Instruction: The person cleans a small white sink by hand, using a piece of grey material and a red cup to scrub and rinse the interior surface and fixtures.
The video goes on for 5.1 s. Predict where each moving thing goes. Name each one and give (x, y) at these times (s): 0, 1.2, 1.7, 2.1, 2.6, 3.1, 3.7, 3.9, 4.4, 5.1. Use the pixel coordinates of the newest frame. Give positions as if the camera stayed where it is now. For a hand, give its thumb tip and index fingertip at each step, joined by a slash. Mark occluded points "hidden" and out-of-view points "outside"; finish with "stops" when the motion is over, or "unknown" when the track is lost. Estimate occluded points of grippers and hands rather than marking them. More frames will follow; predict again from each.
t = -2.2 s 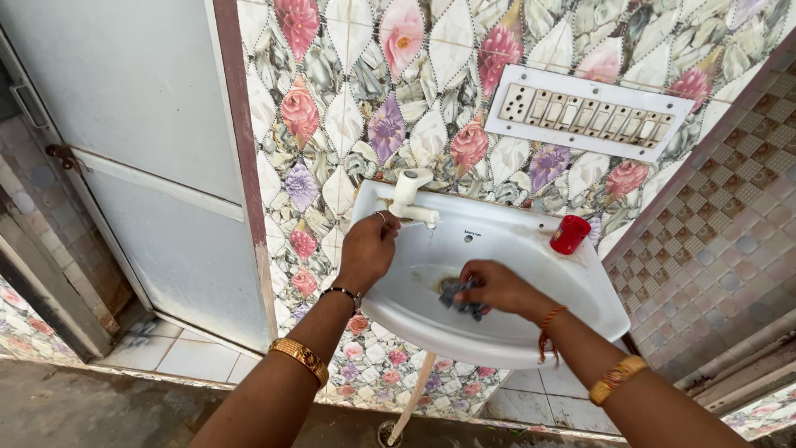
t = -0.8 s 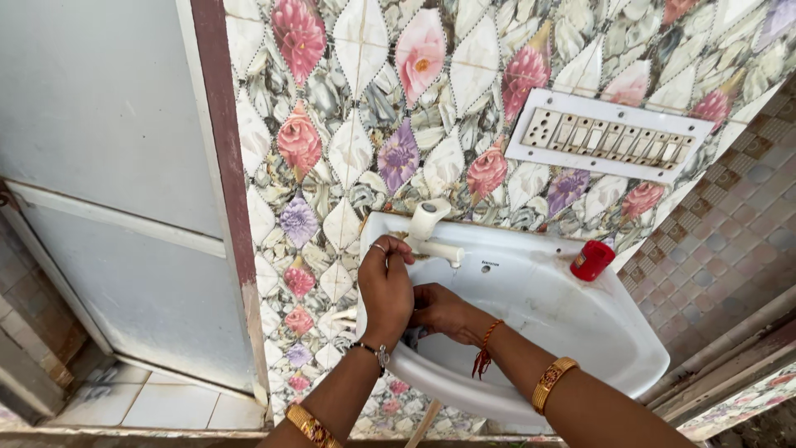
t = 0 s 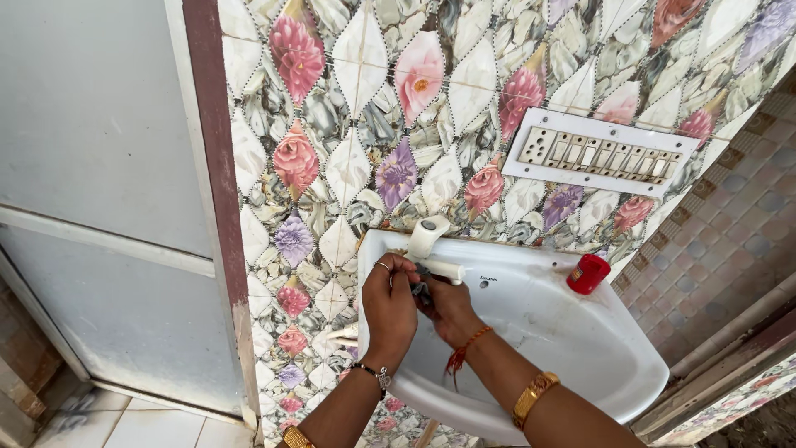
grey scrubbing cloth: (422, 286) (402, 296) (391, 273) (460, 363) (463, 276) (473, 287) (460, 306) (456, 312) (478, 374) (505, 389)
left hand: (399, 271)/(413, 271) (354, 264)/(359, 257) (353, 258)/(361, 255) (410, 287)/(414, 282) (440, 329)/(444, 305) (436, 330)/(446, 300) (434, 314)/(433, 303) (432, 321)/(442, 308) stops
right hand: (418, 283)/(418, 272) (395, 273)/(390, 273) (393, 278)/(385, 268) (466, 352)/(451, 342) (467, 279)/(480, 265) (481, 289)/(484, 279) (428, 312)/(423, 299) (456, 308)/(460, 304) (489, 389)/(466, 391) (493, 393)/(491, 396)

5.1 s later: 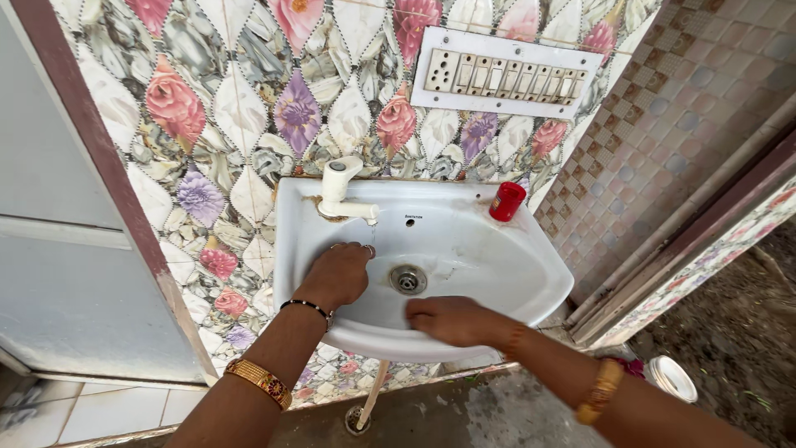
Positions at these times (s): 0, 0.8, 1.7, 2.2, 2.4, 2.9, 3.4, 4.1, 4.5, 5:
grey scrubbing cloth: (430, 319) (462, 332) hidden hidden (463, 316) (466, 326) (325, 318) (282, 284) (261, 267) (265, 278)
left hand: (355, 267)/(370, 254) (382, 290)/(387, 287) (373, 292)/(356, 312) (356, 320)/(355, 316) (360, 318)/(360, 317) (353, 317)/(360, 316) (328, 286)/(351, 275) (224, 276)/(266, 251) (203, 289)/(245, 270) (187, 284)/(231, 266)
right hand: (418, 324)/(419, 328) (449, 344)/(453, 326) (376, 312)/(383, 308) (379, 359)/(384, 320) (465, 350)/(463, 313) (438, 360)/(470, 315) (302, 370)/(318, 312) (311, 383)/(285, 369) (262, 262)/(267, 261) (263, 271)/(273, 276)

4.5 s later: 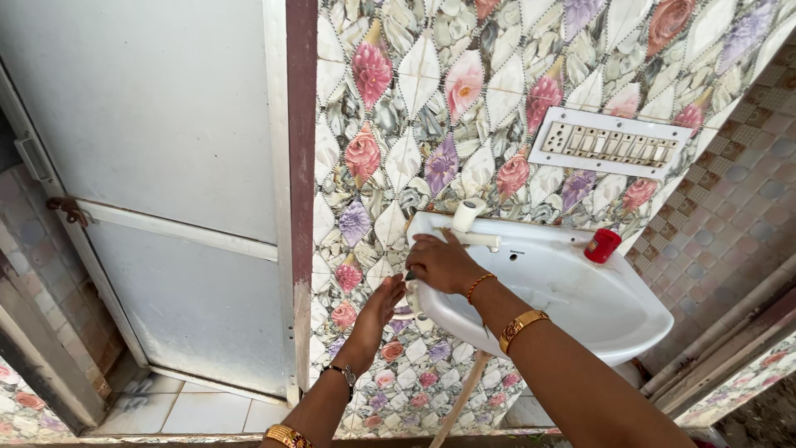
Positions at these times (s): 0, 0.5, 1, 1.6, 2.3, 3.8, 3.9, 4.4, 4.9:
grey scrubbing cloth: (412, 274) (408, 285) (466, 312) (554, 352) (518, 331) (637, 332) (635, 337) (659, 317) (647, 318)
left hand: (387, 279)/(399, 275) (372, 276)/(386, 272) (386, 272)/(393, 267) (486, 321)/(461, 328) (483, 323)/(471, 332) (517, 321)/(508, 321) (570, 343)/(565, 342) (602, 336)/(583, 345) (588, 337)/(572, 344)
right hand: (414, 269)/(415, 271) (409, 279)/(412, 285) (410, 292)/(414, 288) (568, 365)/(548, 336) (525, 331)/(528, 336) (653, 331)/(640, 331) (651, 333)/(634, 331) (678, 316)/(654, 311) (658, 306)/(647, 316)

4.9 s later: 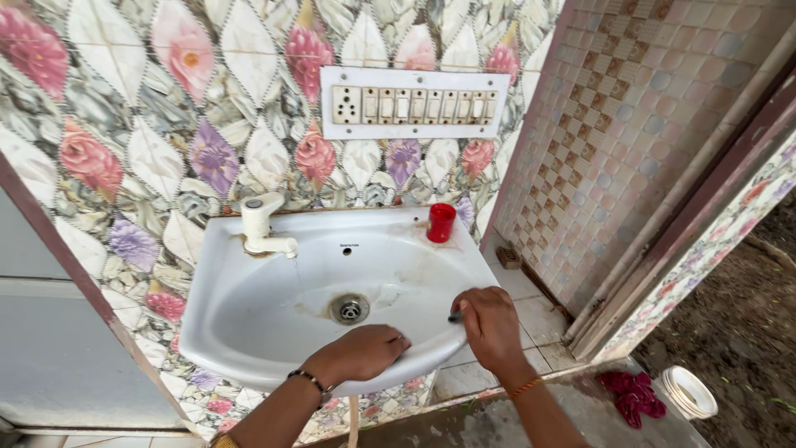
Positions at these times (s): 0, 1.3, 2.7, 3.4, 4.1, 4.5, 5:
grey scrubbing cloth: (456, 316) (298, 281) (410, 352) (334, 358) (288, 325) (414, 340) (328, 356)
left hand: (404, 345)/(399, 350) (281, 277)/(295, 274) (298, 299)/(306, 305) (275, 327)/(290, 315) (224, 300)/(239, 306) (234, 300)/(245, 304) (252, 304)/(257, 308)
right hand: (464, 301)/(460, 312) (304, 264)/(288, 270) (416, 344)/(413, 350) (338, 366)/(323, 341) (280, 319)/(281, 315) (413, 343)/(403, 339) (331, 368)/(337, 368)

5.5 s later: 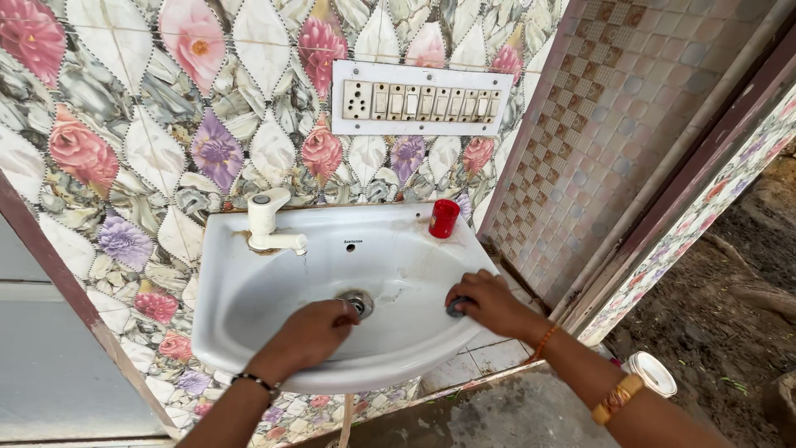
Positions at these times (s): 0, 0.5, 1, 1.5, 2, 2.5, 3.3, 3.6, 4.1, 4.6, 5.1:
grey scrubbing cloth: (458, 306) (462, 260) (442, 232) (433, 241) (409, 251) (303, 284) (316, 282) (312, 284) (317, 282) (307, 283) (401, 219)
red plastic cup: (444, 218) (444, 218) (407, 238) (335, 302) (327, 303) (285, 300) (304, 294) (271, 301) (243, 237) (233, 242) (237, 244)
left hand: (346, 326)/(351, 322) (441, 248)/(437, 203) (406, 246)/(403, 241) (333, 313)/(330, 300) (324, 309)/(319, 302) (273, 310)/(274, 312) (295, 298)/(290, 303) (262, 307)/(255, 304) (239, 245)/(229, 235) (232, 260)/(205, 218) (370, 300)/(364, 298)
right hand: (458, 309)/(453, 305) (468, 263)/(463, 251) (427, 256)/(448, 221) (420, 262)/(430, 231) (420, 257)/(404, 249) (295, 261)/(288, 272) (308, 258)/(304, 274) (303, 258)/(297, 274) (307, 258)/(305, 275) (299, 261)/(293, 270) (392, 207)/(387, 222)

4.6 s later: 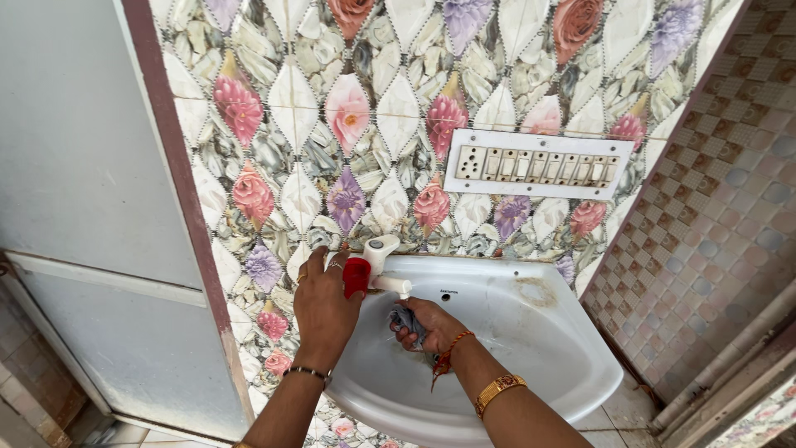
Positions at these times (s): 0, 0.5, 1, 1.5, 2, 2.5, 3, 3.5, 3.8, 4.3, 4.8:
grey scrubbing cloth: (407, 324) (502, 276) (539, 243) (521, 279) (485, 284) (466, 292) (446, 299) (411, 329) (418, 332) (412, 332) (438, 296)
left hand: (357, 291)/(344, 254) (467, 350)/(461, 348) (460, 343)/(454, 343) (455, 342)/(449, 343) (445, 339)/(440, 339) (437, 332)/(431, 332) (408, 328)/(403, 320) (385, 305)/(398, 313) (391, 308)/(403, 313) (384, 302)/(398, 313) (387, 301)/(398, 313)
right hand: (403, 301)/(396, 309) (494, 263)/(488, 278) (529, 232)/(537, 250) (509, 312)/(518, 280) (468, 313)/(485, 280) (472, 274)/(498, 257) (442, 306)/(438, 293) (401, 310)/(399, 324) (409, 313)/(403, 324) (397, 307)/(395, 321) (424, 283)/(422, 292)

